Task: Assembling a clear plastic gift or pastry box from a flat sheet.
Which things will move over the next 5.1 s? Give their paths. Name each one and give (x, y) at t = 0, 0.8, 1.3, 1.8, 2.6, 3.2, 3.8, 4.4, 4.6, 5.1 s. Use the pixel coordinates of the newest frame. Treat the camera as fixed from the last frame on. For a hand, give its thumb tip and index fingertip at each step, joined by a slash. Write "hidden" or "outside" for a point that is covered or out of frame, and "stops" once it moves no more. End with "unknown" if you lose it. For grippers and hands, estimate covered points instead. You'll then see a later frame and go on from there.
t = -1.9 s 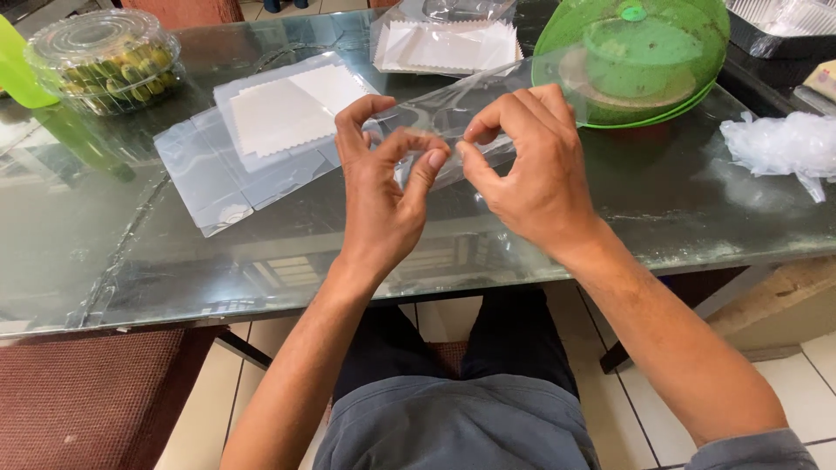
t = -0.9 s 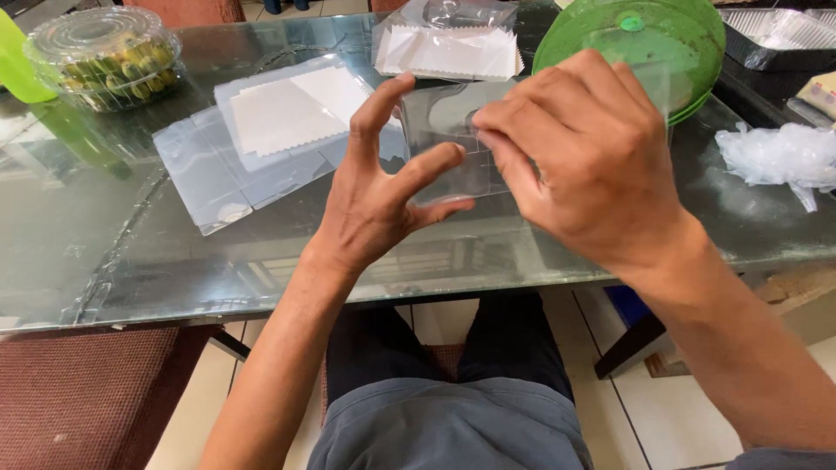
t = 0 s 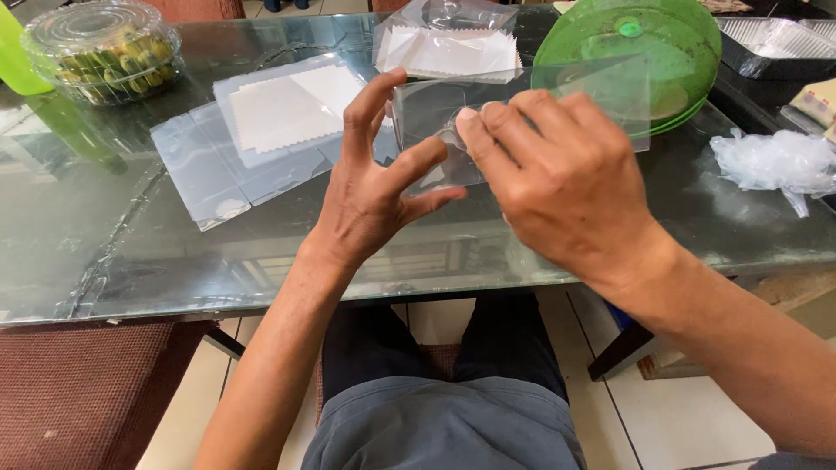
clear plastic folding box: (520, 120) (515, 138) (505, 147) (509, 150) (491, 155) (456, 162) (470, 161) (469, 160) (471, 161) (460, 143)
left hand: (461, 198)/(441, 148) (459, 206)/(451, 168) (468, 210)/(460, 172) (477, 209)/(460, 166) (421, 225)/(393, 157) (440, 210)/(511, 188) (457, 204)/(544, 172) (457, 198)/(548, 173) (458, 200)/(548, 173) (516, 186)/(509, 107)
right hand: (483, 150)/(468, 112) (489, 161)/(478, 145) (488, 167)/(470, 115) (490, 167)/(477, 108) (570, 243)/(566, 63) (540, 222)/(545, 94) (559, 161)/(565, 138) (574, 161)/(564, 152) (572, 156)/(567, 150) (531, 154)/(531, 141)

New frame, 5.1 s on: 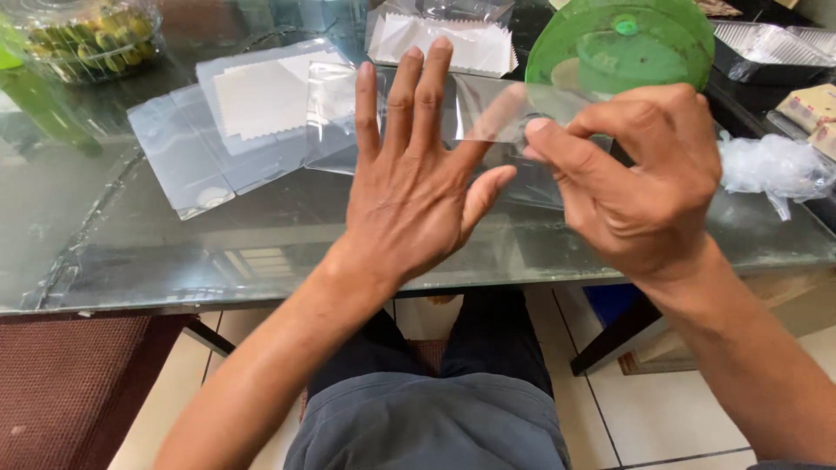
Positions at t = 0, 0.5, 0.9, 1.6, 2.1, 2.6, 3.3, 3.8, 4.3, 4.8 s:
clear plastic folding box: (457, 131) (433, 155) (436, 167) (446, 159) (483, 149) (482, 145) (484, 123) (475, 120) (483, 141) (485, 137)
left hand: (514, 177)/(511, 93) (494, 163)/(476, 156) (484, 175)/(483, 161) (492, 183)/(492, 152) (479, 199)/(534, 169) (494, 186)/(550, 160) (495, 182)/(555, 137) (486, 172)/(557, 122) (495, 190)/(566, 144) (504, 161)/(551, 145)
right hand: (532, 145)/(533, 130) (520, 171)/(566, 100) (508, 181)/(558, 122) (511, 180)/(555, 128) (561, 167)/(603, 99) (586, 156)/(591, 153) (612, 123)/(601, 123) (620, 136)/(599, 121) (580, 156)/(575, 85) (597, 147)/(580, 80)

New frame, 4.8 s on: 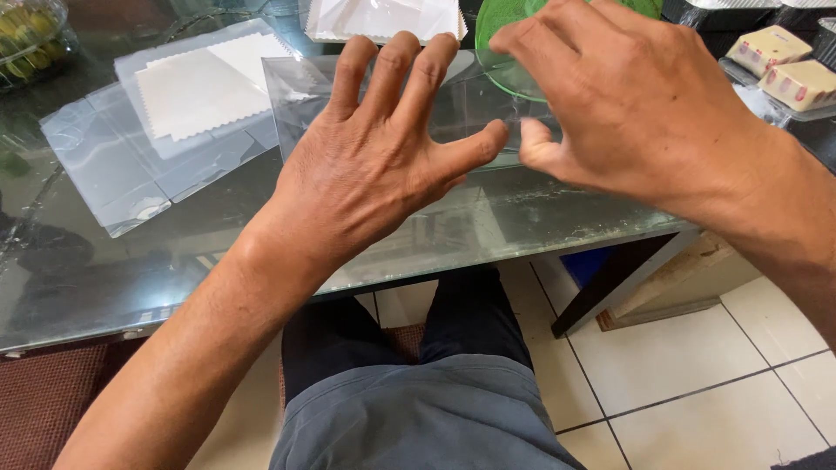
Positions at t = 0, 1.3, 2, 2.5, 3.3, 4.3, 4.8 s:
clear plastic folding box: (418, 115) (376, 120) (354, 16) outside outside stops
flat creased clear plastic box sheet: (150, 149) (150, 149) (150, 149) (150, 149) (150, 149) (201, 151) (161, 116)
left hand: (441, 140)/(487, 118) (376, 168)/(410, 133) (241, 35)/(263, 57) outside (238, 85)/(179, 67) (120, 161)/(54, 160) (60, 162)/(11, 171)
right hand: (539, 116)/(511, 41) (499, 60)/(470, 82) outside (403, 105)/(398, 95) (404, 116)/(396, 109) (405, 115)/(398, 111) (295, 93)/(299, 104)

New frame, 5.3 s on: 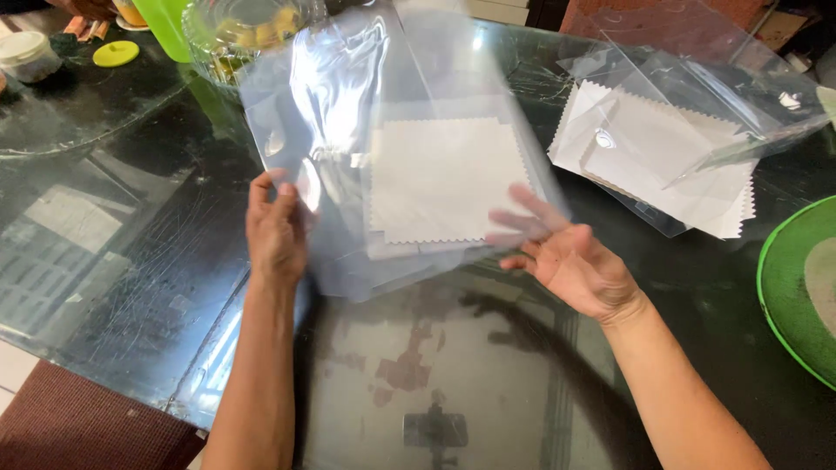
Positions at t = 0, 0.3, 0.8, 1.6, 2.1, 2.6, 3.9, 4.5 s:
flat creased clear plastic box sheet: (398, 150) (574, 119) (588, 138) (594, 162) (610, 174) (642, 186) (777, 195) (731, 205)
left hand: (296, 188)/(290, 174) (383, 215)/(378, 197) (389, 217)/(356, 171) (383, 214)/(380, 191) (390, 225)/(399, 210) (416, 232)/(441, 227) (573, 235)/(564, 206) (560, 252)/(577, 209)
right hand: (556, 226)/(502, 197) (610, 181)/(614, 145) (676, 186)/(673, 160) (691, 171)/(706, 150) (707, 174)/(722, 152) (781, 184)/(794, 169) outside outside

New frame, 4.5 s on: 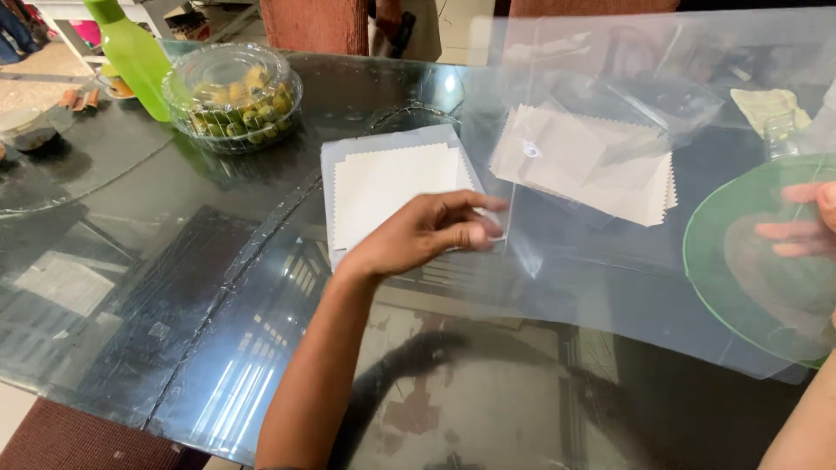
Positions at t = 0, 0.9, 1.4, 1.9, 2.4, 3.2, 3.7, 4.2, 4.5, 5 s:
flat creased clear plastic box sheet: (653, 189) (463, 64) (524, 55) (514, 72) (499, 99) (527, 101) (529, 103) (506, 110) (500, 109) (474, 171)
left hand: (482, 234)/(497, 198) (376, 135)/(428, 104) (388, 146)/(448, 110) (447, 174)/(482, 159) (449, 196)/(473, 137) (482, 215)/(501, 127) (502, 244)/(507, 125) (484, 271)/(533, 147) (507, 226)/(527, 143) (520, 236)/(538, 198)

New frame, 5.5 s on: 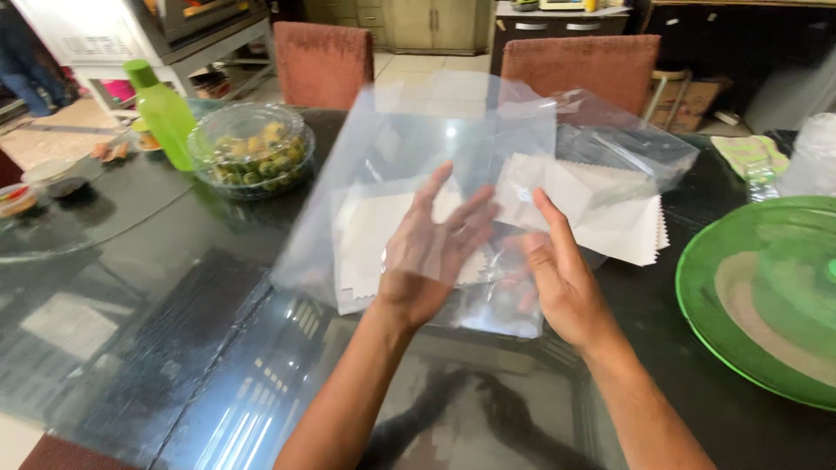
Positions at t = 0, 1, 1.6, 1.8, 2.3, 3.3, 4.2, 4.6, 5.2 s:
flat creased clear plastic box sheet: (431, 209) (431, 178) (474, 190) (501, 198) (553, 256) (547, 269) (550, 291) (592, 304) (589, 361)
left hand: (418, 200)/(446, 169) (295, 195)/(404, 138) (328, 184)/(413, 137) (328, 182)/(417, 137) (397, 198)/(471, 153) (396, 208)/(462, 157) (438, 259)/(467, 184) (465, 249)/(499, 199) (485, 241)/(539, 221)
right hand: (529, 240)/(537, 192) (431, 333)/(407, 281) (454, 284)/(437, 250) (463, 266)/(446, 232) (482, 225)/(468, 181) (561, 162)/(575, 118) (543, 432)/(540, 413) (544, 294)/(545, 251) (531, 259)/(531, 229)

